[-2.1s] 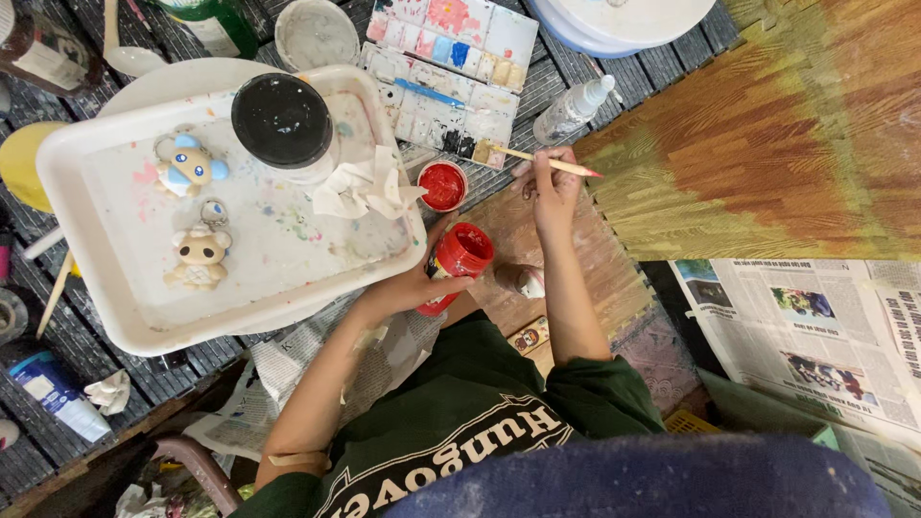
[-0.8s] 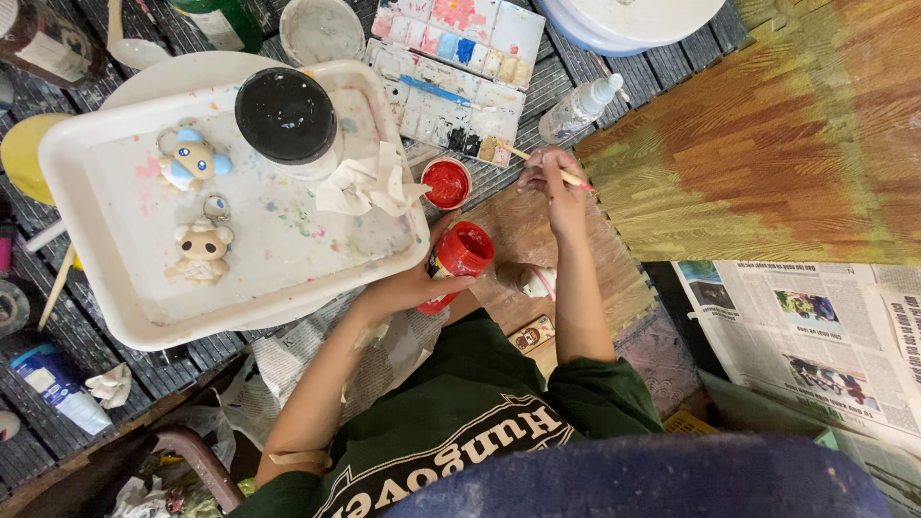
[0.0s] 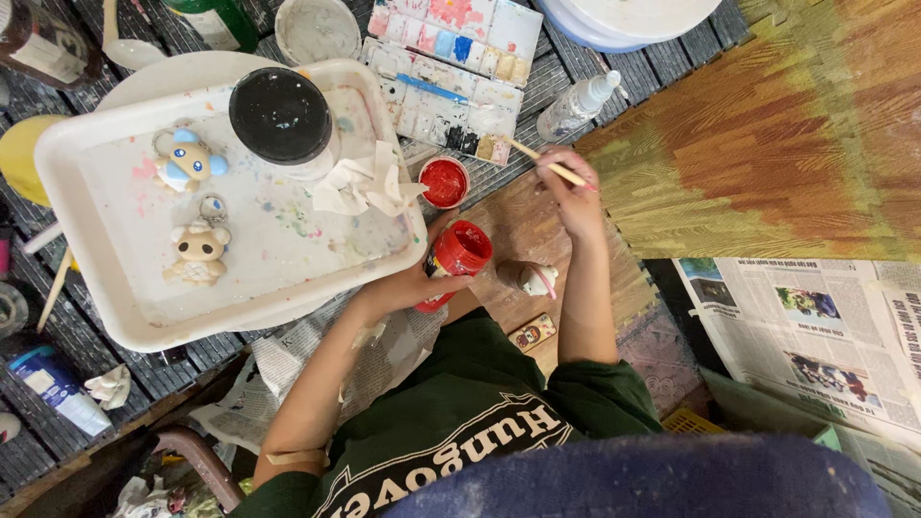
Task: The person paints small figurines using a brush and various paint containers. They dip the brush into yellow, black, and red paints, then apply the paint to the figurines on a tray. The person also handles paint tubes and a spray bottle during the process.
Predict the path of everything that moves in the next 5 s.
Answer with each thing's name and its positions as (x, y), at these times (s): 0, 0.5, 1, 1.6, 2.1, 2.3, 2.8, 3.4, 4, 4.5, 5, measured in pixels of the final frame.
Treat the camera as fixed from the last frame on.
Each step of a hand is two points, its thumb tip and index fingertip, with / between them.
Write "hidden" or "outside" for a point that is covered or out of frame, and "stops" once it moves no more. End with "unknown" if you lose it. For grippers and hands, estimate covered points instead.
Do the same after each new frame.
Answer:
open red paint jar: (455, 260) (493, 245) (482, 245) (479, 245) (483, 241) (485, 242) (503, 237) (518, 228) (518, 225) stops
wooden paint stick with red end: (547, 164) (600, 239) (524, 256) (511, 256) (573, 225) (578, 235) (594, 246) (608, 235) (627, 218) (619, 211) (615, 228)
left hand: (469, 286)/(450, 209) (501, 276)/(492, 213) (497, 265)/(479, 209) (496, 266)/(479, 211) (495, 264)/(479, 206) (499, 266)/(482, 206) (501, 266)/(495, 201) (508, 260)/(507, 193) (508, 259)/(507, 191) stops
right hand: (541, 167)/(541, 162) (599, 228)/(595, 226) (498, 256)/(523, 243) (491, 259)/(506, 245) (588, 213)/(593, 214) (590, 225)/(596, 222) (595, 247)/(606, 235) (609, 236)/(629, 222) (644, 209)/(663, 203) (641, 196)/(646, 194) (620, 225)/(656, 210)

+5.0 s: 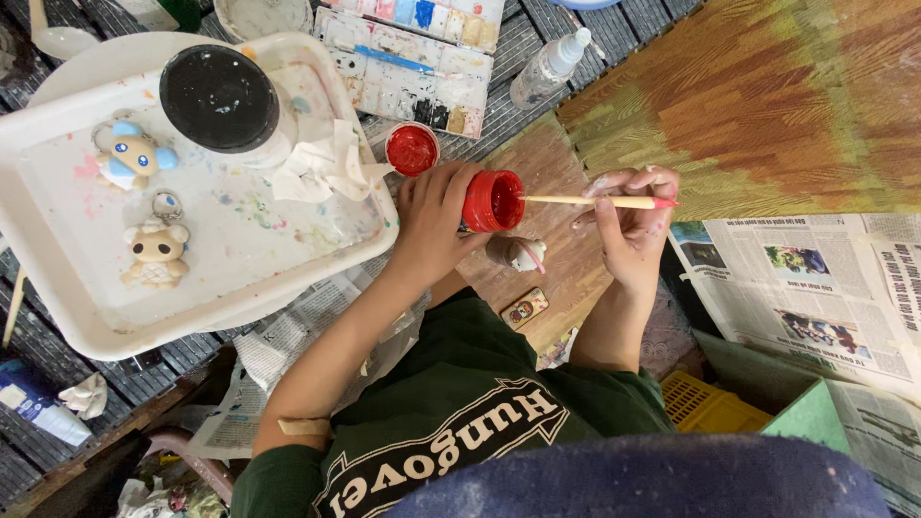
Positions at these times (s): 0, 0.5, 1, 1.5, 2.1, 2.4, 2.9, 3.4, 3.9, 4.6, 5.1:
open red paint jar: (491, 201) (493, 201) (470, 229) stops
wooden paint stick with red end: (597, 201) (606, 194) (551, 149) (516, 138) (508, 139) (513, 139) (518, 131) (513, 132) (511, 137) (515, 138) (509, 160)
left hand: (489, 237)/(476, 166) (490, 235)/(477, 165) (474, 250)/(459, 191) (473, 252)/(455, 188) (473, 254)/(457, 191) stops
right hand: (602, 198)/(638, 181) (616, 187)/(648, 173) (558, 141)/(575, 134) (518, 137)/(534, 127) (513, 135)/(525, 128) (517, 131)/(527, 128) (517, 129)/(527, 125) (514, 129)/(525, 127) (512, 131)/(523, 128) (519, 137)/(534, 126) (520, 156)/(523, 143)

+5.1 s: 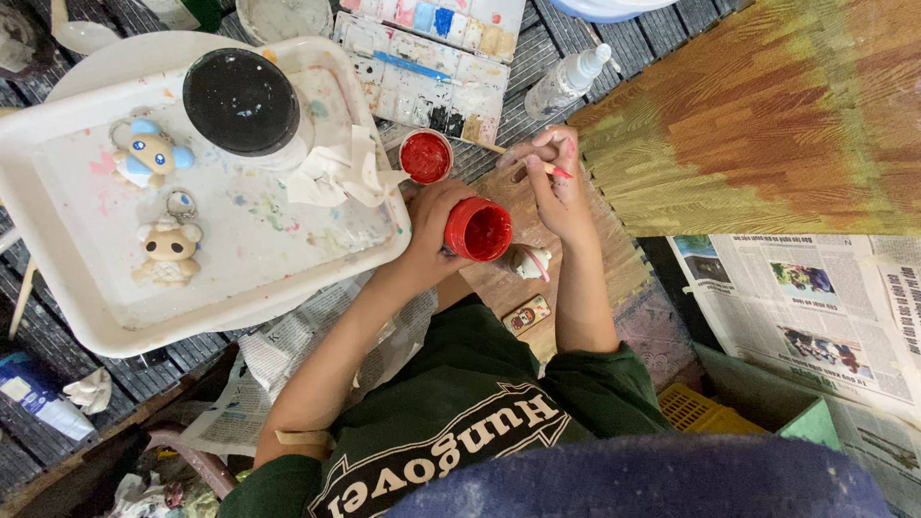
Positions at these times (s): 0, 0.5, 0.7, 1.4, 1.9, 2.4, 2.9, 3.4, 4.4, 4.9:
open red paint jar: (478, 230) (477, 229) (477, 228) (498, 223) (500, 223) (498, 222) (498, 221) (495, 223) (485, 229) (469, 224)
wooden paint stick with red end: (524, 160) (557, 152) (586, 163) (563, 231) (558, 227) (557, 225) (554, 223) (588, 188) (540, 124) (537, 117)
left hand: (486, 256)/(473, 193) (484, 255)/(472, 193) (485, 251)/(469, 190) (494, 252)/(491, 185) (495, 249)/(491, 185) (494, 250)/(489, 182) (495, 248)/(489, 183) (492, 250)/(486, 185) (483, 262)/(477, 193) (481, 255)/(466, 187)
right hand: (534, 155)/(538, 143) (561, 145)/(574, 136) (603, 153)/(612, 148) (557, 233)/(577, 221) (552, 223)/(570, 214) (550, 223)/(566, 211) (548, 222)/(564, 212) (627, 161)/(614, 159) (542, 116)/(560, 113) (539, 109)/(554, 106)

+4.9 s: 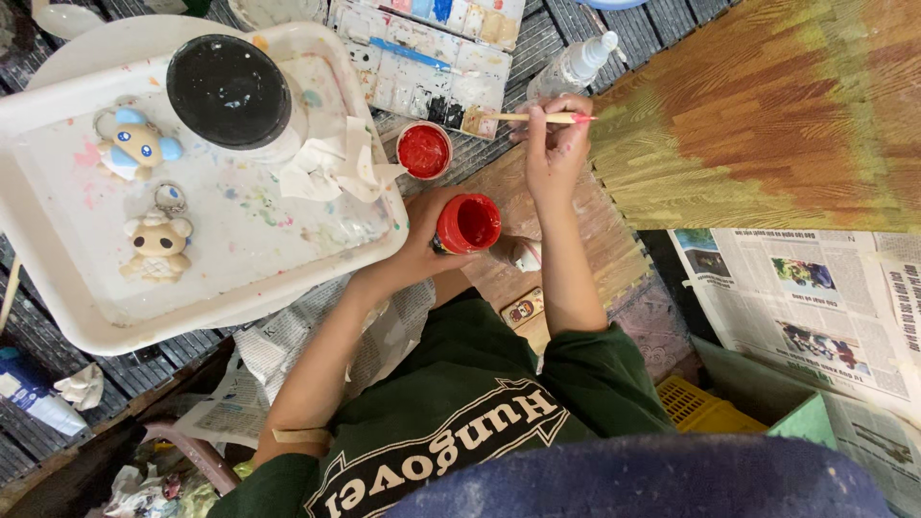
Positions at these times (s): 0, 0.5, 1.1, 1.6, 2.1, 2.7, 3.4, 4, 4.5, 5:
right hand: (537, 110)/(553, 107) (536, 103)/(549, 103) (531, 108)/(543, 108) (531, 109)/(536, 112) (529, 114)/(540, 112) (530, 108)/(534, 109) (529, 110)/(535, 112) (525, 116)/(532, 113) (534, 111)/(542, 110) (536, 112)/(542, 109)

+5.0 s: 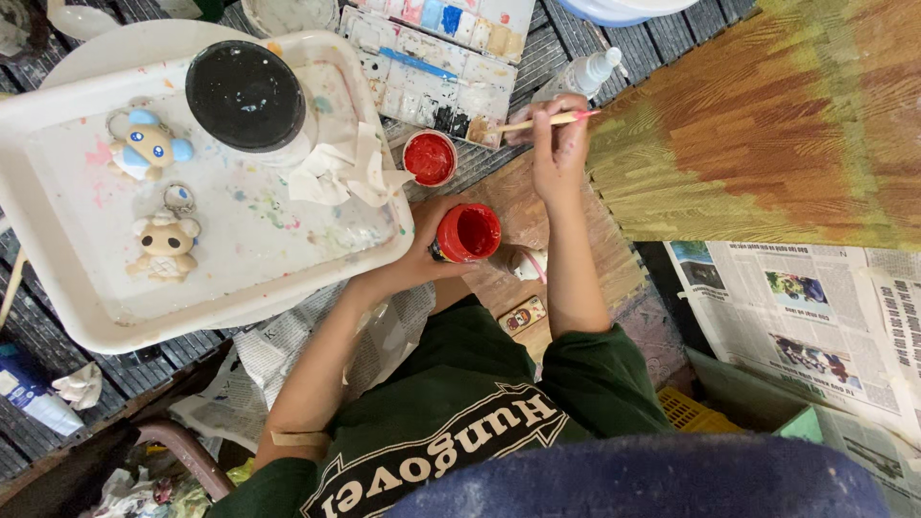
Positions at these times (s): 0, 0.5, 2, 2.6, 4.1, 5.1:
left hand: (479, 267)/(467, 196) (478, 268)/(468, 201) (477, 262)/(461, 192) (470, 257)/(444, 178) stops

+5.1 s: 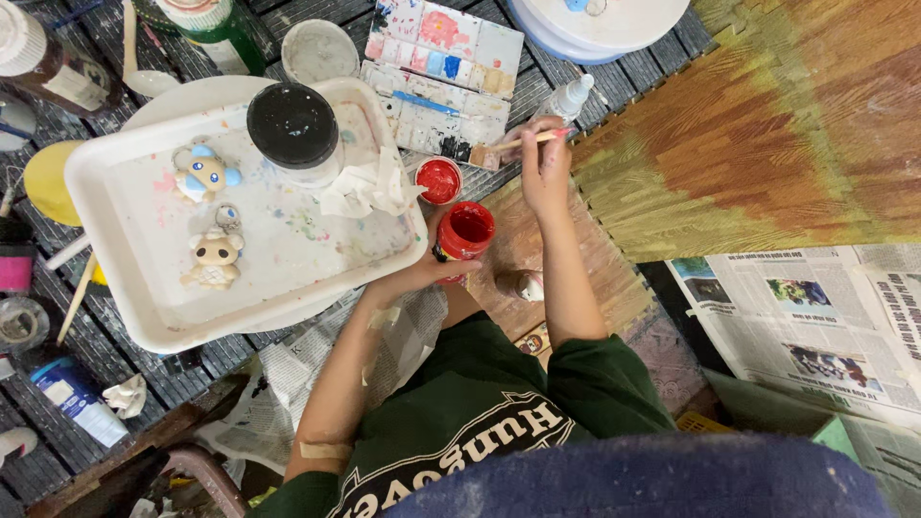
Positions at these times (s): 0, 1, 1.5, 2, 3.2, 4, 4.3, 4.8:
open red paint jar: (462, 239) (462, 239) (462, 238) (460, 238) (335, 311) (248, 315) (268, 312) (293, 288)
wooden paint stick with red end: (530, 140) (519, 170) (526, 175) (523, 186) hidden (497, 165) (525, 177) (449, 171)
left hand: (479, 270)/(456, 201) (477, 269)/(455, 199) (477, 270)/(455, 199) (477, 270)/(455, 198) (371, 327)/(320, 274) (304, 324)/(241, 284) (322, 314)/(225, 287) (340, 293)/(253, 260)
right hand: (525, 132)/(528, 132) (524, 172)/(529, 166) (534, 172)/(532, 168) (533, 188)/(532, 181) (437, 213)/(437, 166) (469, 184)/(480, 151) (560, 167)/(529, 143) (443, 163)/(445, 165)

